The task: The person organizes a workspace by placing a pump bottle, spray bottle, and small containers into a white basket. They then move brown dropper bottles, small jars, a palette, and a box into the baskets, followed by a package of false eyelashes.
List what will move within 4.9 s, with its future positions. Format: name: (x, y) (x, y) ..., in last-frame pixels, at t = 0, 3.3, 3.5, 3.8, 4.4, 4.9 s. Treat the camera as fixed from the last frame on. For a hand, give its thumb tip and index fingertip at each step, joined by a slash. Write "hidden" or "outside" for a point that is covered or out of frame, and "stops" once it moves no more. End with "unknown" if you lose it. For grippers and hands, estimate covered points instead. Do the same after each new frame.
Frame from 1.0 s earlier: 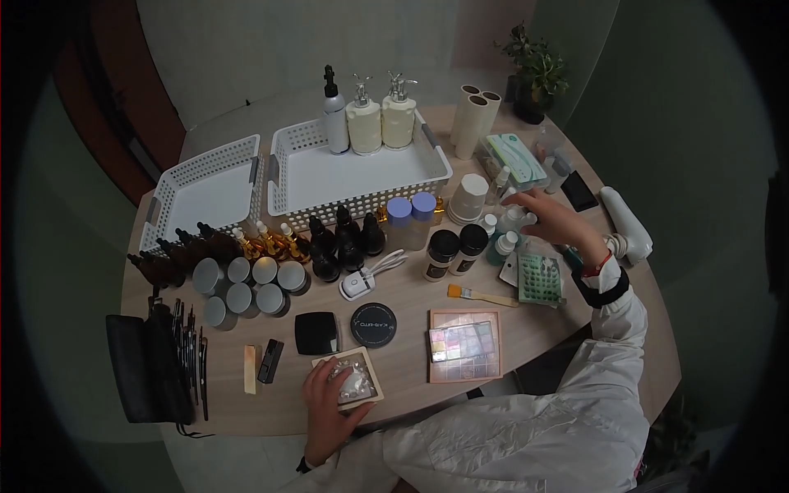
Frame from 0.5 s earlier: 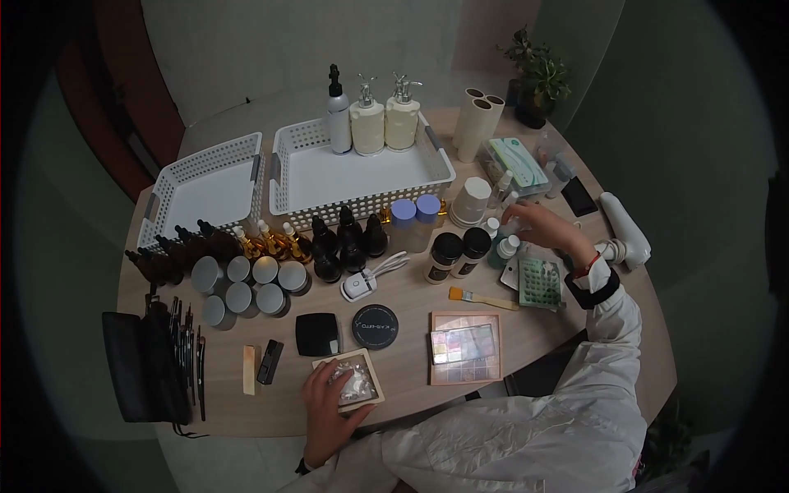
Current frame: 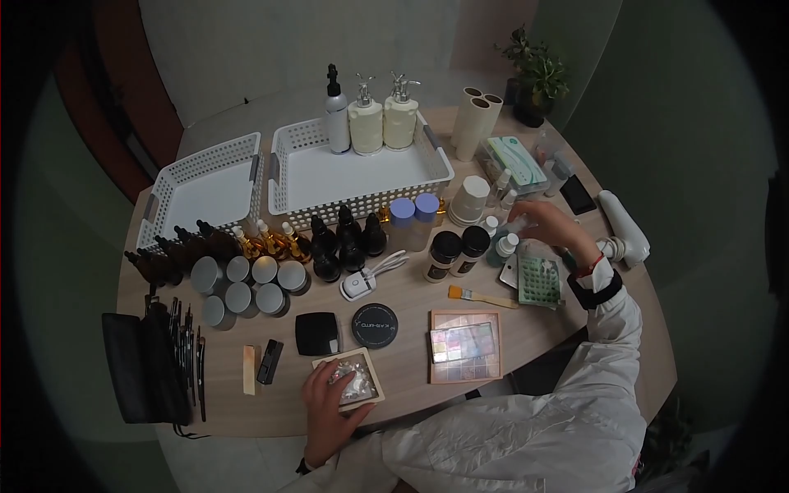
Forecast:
pair of small blue-liquid bottles with white caps: (514, 228) (404, 148) stops
right hand: (521, 238)/(514, 220) (423, 142)/(413, 126) (436, 117)/(426, 97) (516, 184)/(502, 160) (493, 253)/(481, 213) (492, 237)/(488, 216)

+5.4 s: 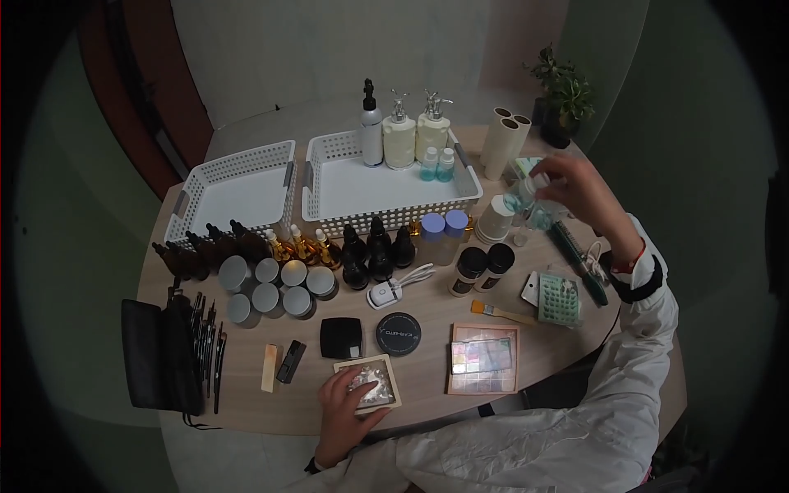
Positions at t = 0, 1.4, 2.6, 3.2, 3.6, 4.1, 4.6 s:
pair of small blue-liquid bottles with white caps: (529, 203) (439, 177) stops
pair of small clear spray bottles: (521, 232) hidden (522, 224) (520, 223) (496, 141) (410, 163) (412, 174)
right hand: (537, 196)/(533, 176) (457, 168)/(444, 149) (521, 211)/(527, 205) (523, 212)/(527, 198) (502, 122)/(499, 107) (412, 154)/(406, 143) (410, 161)/(409, 150)

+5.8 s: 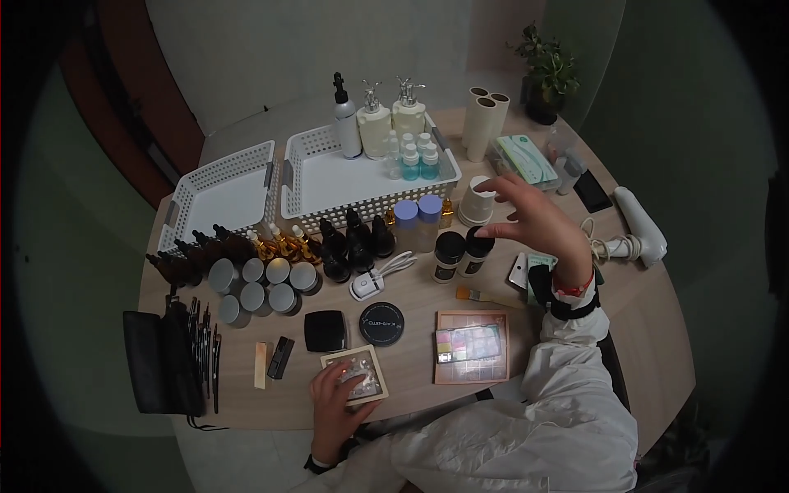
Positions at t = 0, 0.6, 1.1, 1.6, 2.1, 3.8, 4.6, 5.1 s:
square wooden box with clear lid: (355, 376) (354, 376) (362, 381) (371, 383) (369, 378) stops
left hand: (378, 403)/(362, 379) (376, 404)/(360, 397) (378, 410)/(362, 403) (386, 415)/(369, 407) (387, 407)/(372, 399) stops
right hand: (484, 228)/(484, 190) (469, 267)/(456, 228) stops

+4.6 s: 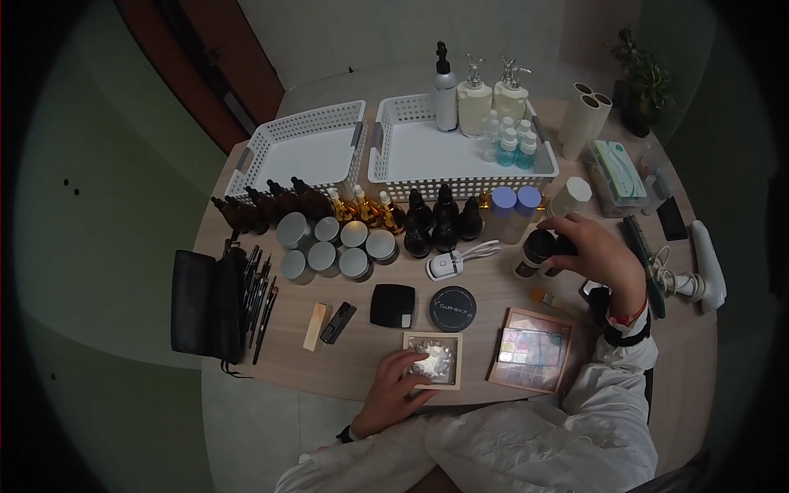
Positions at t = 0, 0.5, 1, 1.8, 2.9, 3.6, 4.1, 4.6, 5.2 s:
pair of black-lidded jars: (546, 253) (546, 252) (547, 253) (547, 253) (547, 252) (547, 253) (547, 253) (545, 254) (521, 256)

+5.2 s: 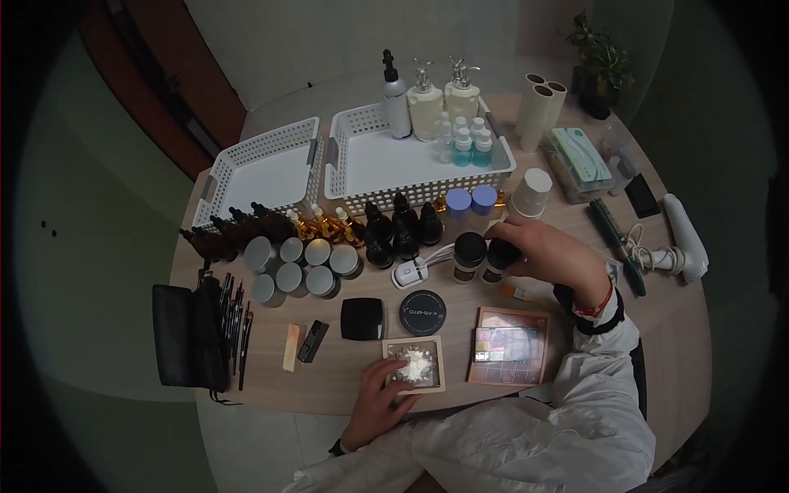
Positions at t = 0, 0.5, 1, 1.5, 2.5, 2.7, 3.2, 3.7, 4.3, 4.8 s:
pair of black-lidded jars: (483, 256) (471, 261) stops
stack of white paper cups: (530, 194) (530, 194) (530, 194) (526, 204) (545, 155) (465, 99) (376, 140) (366, 132) (353, 132) (347, 130)
square wooden box with clear lid: (413, 365) (429, 354) stops
right hand: (511, 274)/(493, 239) (505, 278)/(484, 244) (546, 191)/(540, 151) (529, 220)/(523, 182) (538, 176)/(540, 131) (461, 122)/(459, 72) (372, 152)/(368, 120) (369, 137)/(360, 113) (363, 131)/(351, 111) (360, 130)/(350, 105)

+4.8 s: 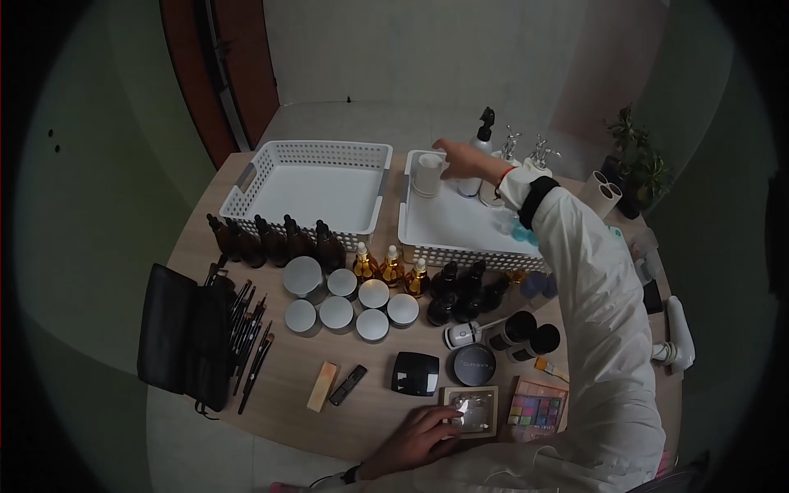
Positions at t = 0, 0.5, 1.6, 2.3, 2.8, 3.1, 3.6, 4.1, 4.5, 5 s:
silver spray bottle with black trigger: (475, 160) (475, 160) (475, 160) (475, 160) (475, 160) (475, 160) (475, 160) (475, 160) (475, 165) (521, 135)
right hand: (442, 178)/(435, 148) (649, 287)/(649, 277) unknown

